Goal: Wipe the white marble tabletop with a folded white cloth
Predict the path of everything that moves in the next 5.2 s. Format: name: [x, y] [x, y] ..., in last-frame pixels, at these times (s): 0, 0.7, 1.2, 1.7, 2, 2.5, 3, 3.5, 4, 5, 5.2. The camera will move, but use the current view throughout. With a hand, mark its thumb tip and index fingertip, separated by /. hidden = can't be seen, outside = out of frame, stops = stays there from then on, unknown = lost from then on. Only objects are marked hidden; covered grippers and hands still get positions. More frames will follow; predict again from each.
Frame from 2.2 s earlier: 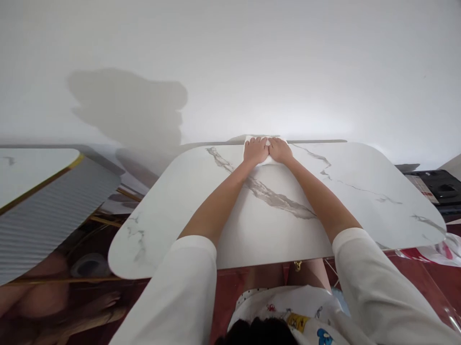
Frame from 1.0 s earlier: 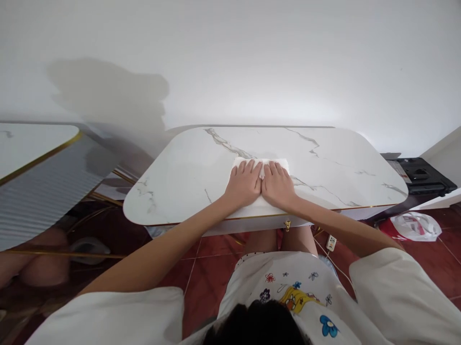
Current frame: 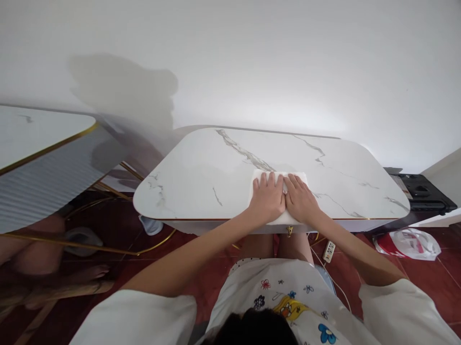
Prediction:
folded white cloth: [281, 196] [281, 150] [276, 140] [275, 138] [284, 139] [287, 145] [289, 154] [292, 172] [291, 197] [301, 190] [299, 171]
left hand: [282, 192]/[282, 176] [280, 146]/[282, 142] [276, 135]/[279, 132] [276, 134]/[277, 131] [286, 135]/[286, 133] [289, 141]/[289, 136] [291, 150]/[291, 145] [294, 168]/[294, 159] [294, 194]/[293, 179] [305, 185]/[305, 172] [302, 167]/[302, 159]
right hand: [286, 193]/[283, 178] [285, 147]/[282, 142] [282, 135]/[278, 134] [281, 134]/[278, 135] [291, 135]/[285, 134] [293, 141]/[288, 137] [294, 150]/[291, 144] [298, 167]/[294, 159] [298, 194]/[294, 179] [308, 185]/[303, 172] [305, 167]/[299, 158]

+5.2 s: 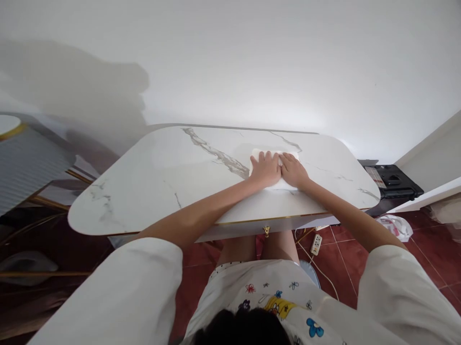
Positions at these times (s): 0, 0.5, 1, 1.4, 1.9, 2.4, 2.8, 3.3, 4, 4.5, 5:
folded white cloth: [276, 169] [270, 146] [267, 138] [273, 138] [278, 139] [282, 147] [284, 152] [288, 162] [293, 192] [303, 193] [300, 170]
left hand: [278, 164]/[279, 156] [272, 141]/[271, 136] [269, 134]/[269, 130] [277, 134]/[276, 130] [282, 135]/[281, 131] [285, 142]/[284, 137] [287, 148]/[285, 141] [292, 159]/[290, 151] [300, 189]/[294, 173] [312, 192]/[302, 175] [305, 165]/[299, 156]
right hand: [282, 164]/[276, 155] [276, 141]/[271, 136] [273, 134]/[268, 130] [280, 135]/[275, 130] [284, 136]/[280, 131] [287, 143]/[282, 137] [290, 148]/[285, 141] [295, 159]/[290, 150] [301, 186]/[293, 174] [311, 189]/[301, 176] [305, 163]/[298, 155]

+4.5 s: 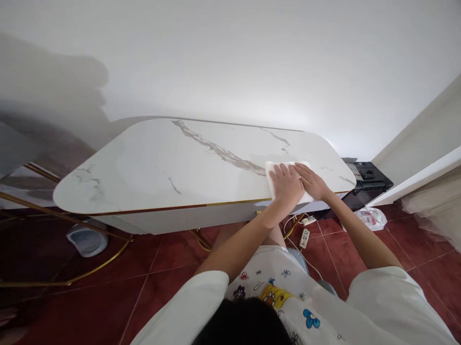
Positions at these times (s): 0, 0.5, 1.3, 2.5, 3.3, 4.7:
folded white cloth: [290, 181] [288, 162] [274, 140] [277, 136] [283, 147] [296, 183]
left hand: [298, 179]/[289, 165] [292, 157]/[286, 150] [278, 135]/[275, 132] [282, 131]/[279, 130] [288, 143]/[284, 139] [306, 181]/[297, 168]
right hand: [298, 176]/[289, 167] [292, 156]/[286, 150] [280, 137]/[275, 131] [283, 132]/[277, 128] [288, 144]/[282, 138] [304, 177]/[295, 168]

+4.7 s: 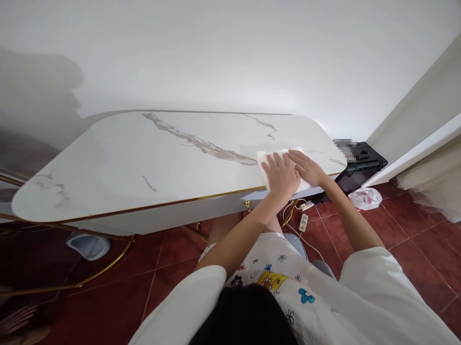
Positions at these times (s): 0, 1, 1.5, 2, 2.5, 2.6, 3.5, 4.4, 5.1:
folded white cloth: [285, 170] [286, 139] [279, 128] [274, 122] [280, 122] [280, 122] [284, 138] [291, 163] [300, 170]
left hand: [293, 166]/[284, 154] [288, 133]/[287, 130] [280, 121]/[279, 117] [276, 115]/[276, 113] [283, 115]/[281, 113] [283, 116]/[282, 114] [286, 131]/[283, 129] [295, 155]/[289, 147] [307, 164]/[299, 153]
right hand: [292, 163]/[282, 154] [290, 135]/[285, 130] [283, 123]/[279, 119] [280, 116]/[275, 114] [286, 117]/[282, 114] [286, 117]/[283, 114] [289, 131]/[284, 127] [297, 155]/[292, 148] [308, 163]/[298, 154]

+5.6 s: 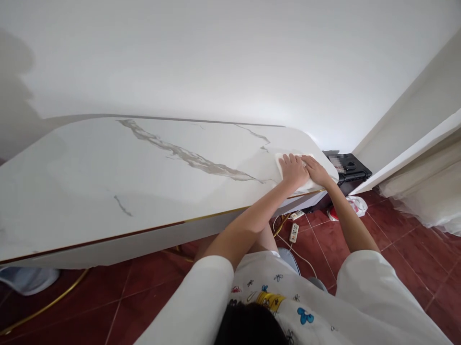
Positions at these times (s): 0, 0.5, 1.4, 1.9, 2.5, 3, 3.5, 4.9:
folded white cloth: [299, 173] [287, 149] [275, 134] [282, 135] [289, 148] [295, 158] [301, 171] [295, 154]
left hand: [304, 165]/[296, 157] [290, 143]/[285, 139] [280, 128]/[276, 128] [286, 129]/[282, 128] [294, 143]/[289, 138] [301, 154]/[294, 147] [308, 167]/[301, 159] [300, 147]/[296, 142]
right hand: [305, 165]/[296, 158] [292, 144]/[286, 139] [281, 130]/[276, 126] [288, 130]/[283, 126] [294, 144]/[288, 138] [300, 153]/[294, 147] [306, 165]/[299, 157] [301, 148]/[295, 143]

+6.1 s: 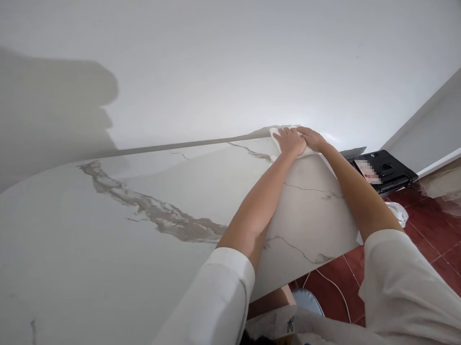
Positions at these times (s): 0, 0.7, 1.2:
folded white cloth: [293, 142] [304, 141] [320, 154]
left hand: [299, 135]/[295, 131] [311, 134]/[305, 131] [329, 150]/[319, 143]
right hand: [300, 134]/[292, 130] [311, 134]/[304, 130] [328, 148]/[319, 142]

